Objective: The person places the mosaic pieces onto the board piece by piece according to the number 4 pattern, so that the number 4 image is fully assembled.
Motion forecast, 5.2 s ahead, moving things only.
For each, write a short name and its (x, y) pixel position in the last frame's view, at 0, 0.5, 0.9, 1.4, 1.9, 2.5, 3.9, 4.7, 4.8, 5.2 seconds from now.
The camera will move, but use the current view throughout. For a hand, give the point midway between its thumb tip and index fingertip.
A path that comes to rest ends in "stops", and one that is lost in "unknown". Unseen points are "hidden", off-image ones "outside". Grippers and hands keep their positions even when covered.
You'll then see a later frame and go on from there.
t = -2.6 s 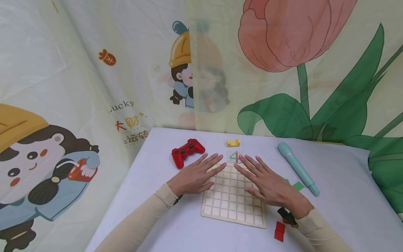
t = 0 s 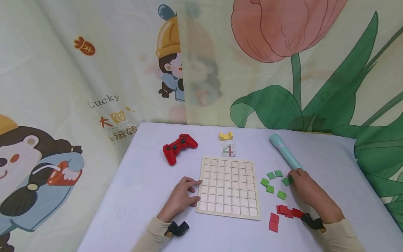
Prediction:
green square tile: (290, 179) (282, 170) (239, 161) (234, 162) stops
green square tile: (278, 174) (278, 174) hidden hidden hidden hidden (273, 166) (227, 168) stops
right hand: (289, 184) (277, 174) (237, 165) (231, 165) (231, 166) (236, 163) (268, 171) (224, 172) stops

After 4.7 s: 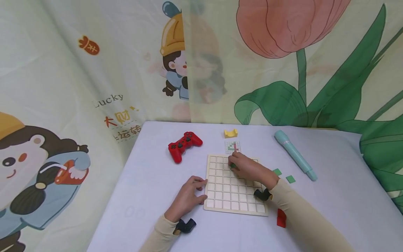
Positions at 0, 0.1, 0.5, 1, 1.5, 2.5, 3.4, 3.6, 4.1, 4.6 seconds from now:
light green square tile: (277, 184) (277, 184) (277, 184) (277, 184) (277, 184) (277, 182) (236, 167) (228, 170) stops
right hand: (230, 170) (229, 170) (231, 170) (237, 169) (283, 172) (273, 187) (234, 171) (224, 174) stops

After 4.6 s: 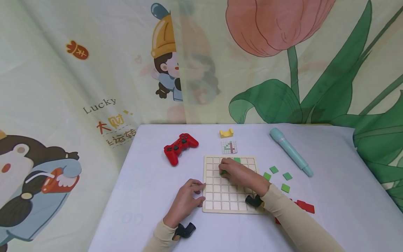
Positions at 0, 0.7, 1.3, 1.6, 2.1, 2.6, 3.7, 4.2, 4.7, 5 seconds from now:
light green square tile: (285, 188) (285, 188) (286, 186) (280, 182) (242, 171) (220, 176) (217, 180) stops
right hand: (220, 177) (270, 171) (280, 192) (273, 188) (238, 177) (215, 181) (218, 185) (270, 169) (281, 175) (284, 178)

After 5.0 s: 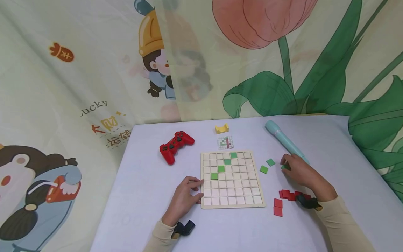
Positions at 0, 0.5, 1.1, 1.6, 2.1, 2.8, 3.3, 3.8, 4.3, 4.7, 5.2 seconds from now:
green square tile: (286, 167) (269, 163) (215, 177) (212, 183) stops
light green square tile: (264, 169) (264, 169) (264, 169) (264, 169) (264, 169) (264, 169) (264, 169) (261, 168) (230, 172) (219, 179) (221, 182)
right hand: (280, 170) (263, 167) (214, 182) (209, 188) (211, 189) (267, 165) (262, 173) (257, 173) (227, 177) (216, 183) (218, 186)

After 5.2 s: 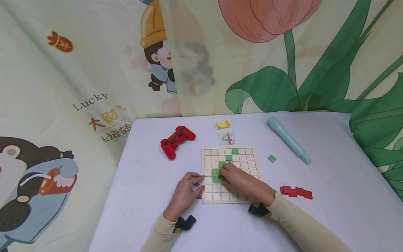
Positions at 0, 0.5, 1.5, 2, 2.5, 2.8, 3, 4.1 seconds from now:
green square tile: (272, 158) (272, 158) (272, 158) (267, 158) (242, 171) (230, 178) stops
right hand: (219, 182) (219, 183) (267, 161) (262, 161) (239, 174) (229, 181) (227, 182) (266, 168)

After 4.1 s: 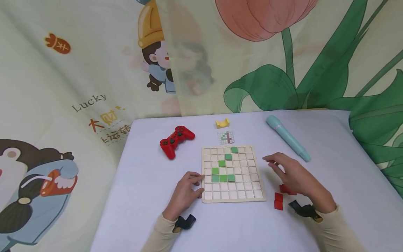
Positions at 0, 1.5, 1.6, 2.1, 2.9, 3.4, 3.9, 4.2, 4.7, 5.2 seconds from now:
red square tile: hidden (313, 189) (311, 183) (264, 160) (233, 153) (234, 155) stops
right hand: (265, 166) (309, 191) (306, 185) (263, 164) (230, 156) (231, 159) (233, 159) (248, 157) (277, 199) (275, 204)

